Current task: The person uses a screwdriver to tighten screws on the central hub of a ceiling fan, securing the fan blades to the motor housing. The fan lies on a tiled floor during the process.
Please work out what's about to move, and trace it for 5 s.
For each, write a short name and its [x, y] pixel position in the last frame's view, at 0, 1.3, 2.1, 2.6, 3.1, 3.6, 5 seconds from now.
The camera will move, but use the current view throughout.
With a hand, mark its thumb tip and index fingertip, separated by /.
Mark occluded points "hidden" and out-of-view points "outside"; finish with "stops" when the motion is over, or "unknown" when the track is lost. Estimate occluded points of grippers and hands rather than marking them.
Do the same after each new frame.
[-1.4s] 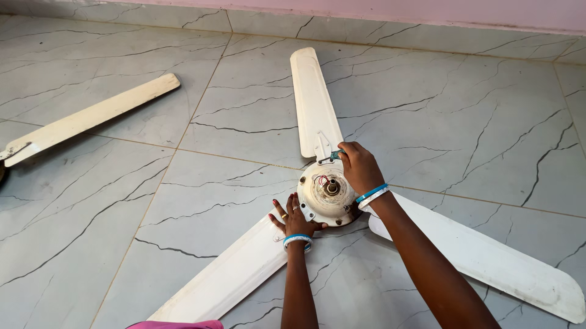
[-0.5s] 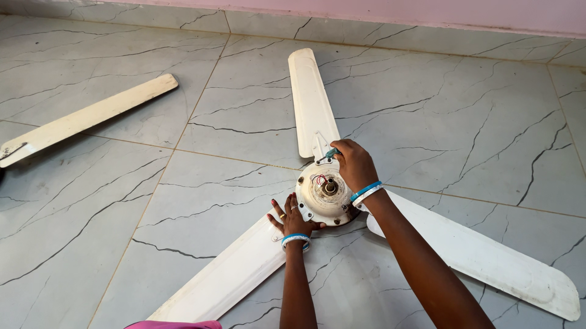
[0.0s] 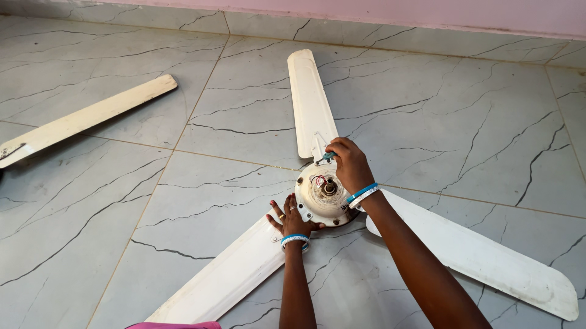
teal-handled screwdriver: [328, 156] [311, 171] [307, 170] [311, 176] [309, 187] stops
right hand: [334, 156]/[328, 149] [311, 167]/[318, 162] [313, 170]/[307, 168] [312, 169]/[314, 164] [304, 175]/[309, 170] [303, 178]/[308, 174] [298, 186]/[314, 182]

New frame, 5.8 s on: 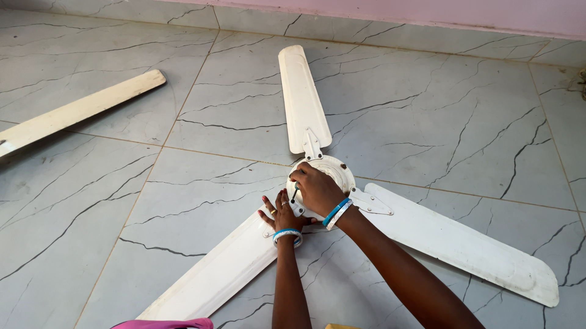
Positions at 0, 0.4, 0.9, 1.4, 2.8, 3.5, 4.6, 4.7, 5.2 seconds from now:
teal-handled screwdriver: [298, 186] [299, 189] [304, 194] [305, 196] [305, 198] [317, 201] [329, 199] [329, 198] [350, 189]
right hand: [296, 185]/[293, 181] [292, 183]/[305, 180] [294, 183]/[306, 183] [295, 186]/[307, 186] [299, 190]/[307, 183] [311, 188]/[322, 185] [334, 194]/[326, 193] [333, 194]/[324, 190] [347, 178]/[357, 176]

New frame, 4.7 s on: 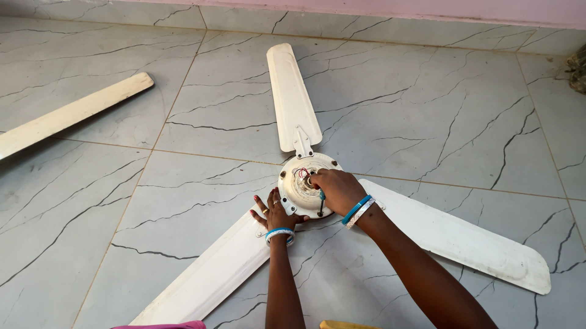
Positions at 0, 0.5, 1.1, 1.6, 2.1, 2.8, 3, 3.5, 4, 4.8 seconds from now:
teal-handled screwdriver: [322, 196] [344, 187] [344, 188] [344, 187] [345, 185] [350, 175] [353, 174] [352, 173] stops
right hand: [327, 192]/[317, 187] [340, 175]/[350, 173] [342, 173]/[354, 173] [344, 173]/[353, 172] [351, 176]/[345, 176] [343, 162]/[360, 166] [345, 159]/[363, 164] [347, 158]/[364, 163] [358, 167]/[347, 165] [359, 170]/[347, 162]

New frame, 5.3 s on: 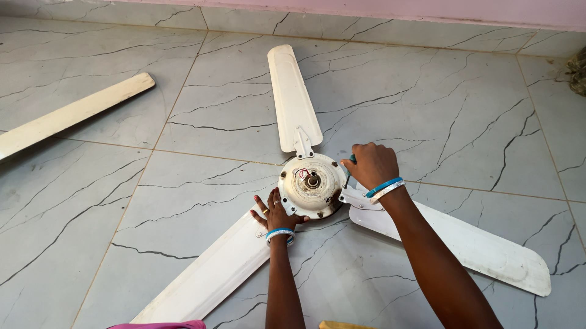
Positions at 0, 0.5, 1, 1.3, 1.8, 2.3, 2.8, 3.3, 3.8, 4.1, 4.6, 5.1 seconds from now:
teal-handled screwdriver: [353, 161] [354, 155] [354, 154] [353, 153] [348, 150] [350, 149] [333, 141] [317, 146] [317, 147] [315, 148] [312, 153] [317, 146]
right hand: [342, 163]/[359, 163] [356, 150]/[361, 147] [358, 151]/[359, 147] [356, 149]/[359, 145] [353, 147]/[349, 140] [356, 146]/[354, 138] [341, 141]/[340, 131] [326, 147]/[325, 138] [324, 149]/[324, 140] [321, 149]/[319, 140] [326, 152]/[316, 147] [327, 145]/[324, 137]

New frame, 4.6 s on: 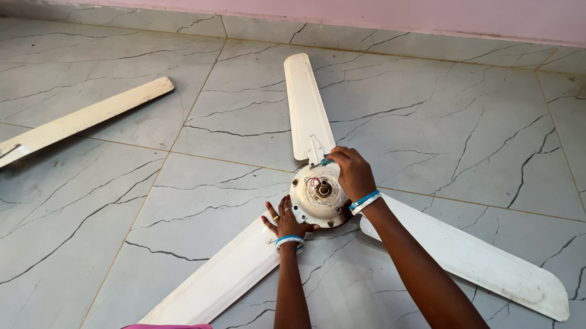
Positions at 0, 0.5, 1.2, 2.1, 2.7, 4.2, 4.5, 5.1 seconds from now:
teal-handled screwdriver: [325, 162] [331, 155] [330, 156] [330, 155] [324, 159] [329, 163] [318, 173] [306, 192]
right hand: [340, 162]/[329, 156] [340, 154]/[338, 147] [338, 154]/[341, 146] [337, 154]/[340, 145] [329, 158]/[328, 151] [331, 162]/[338, 158] [319, 167]/[327, 164] [305, 183]/[312, 182]

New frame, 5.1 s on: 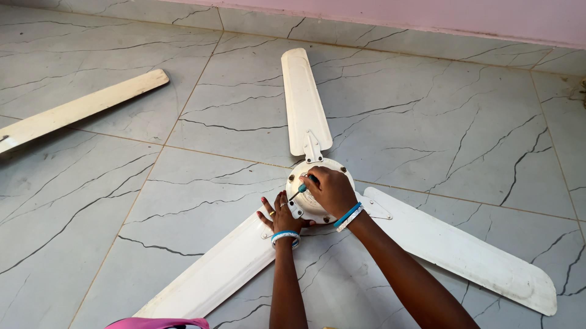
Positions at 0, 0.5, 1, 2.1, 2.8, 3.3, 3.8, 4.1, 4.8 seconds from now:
teal-handled screwdriver: [302, 188] [302, 190] [301, 188] [301, 192] [306, 198] [306, 197] [299, 196] [300, 200] [314, 199]
right hand: [301, 179]/[309, 178] [300, 181]/[308, 179] [304, 185]/[297, 172] [294, 186]/[308, 185] [301, 185]/[312, 184] [300, 186]/[311, 185] [303, 194]/[292, 183] [298, 200]/[293, 190] [307, 190]/[317, 185]

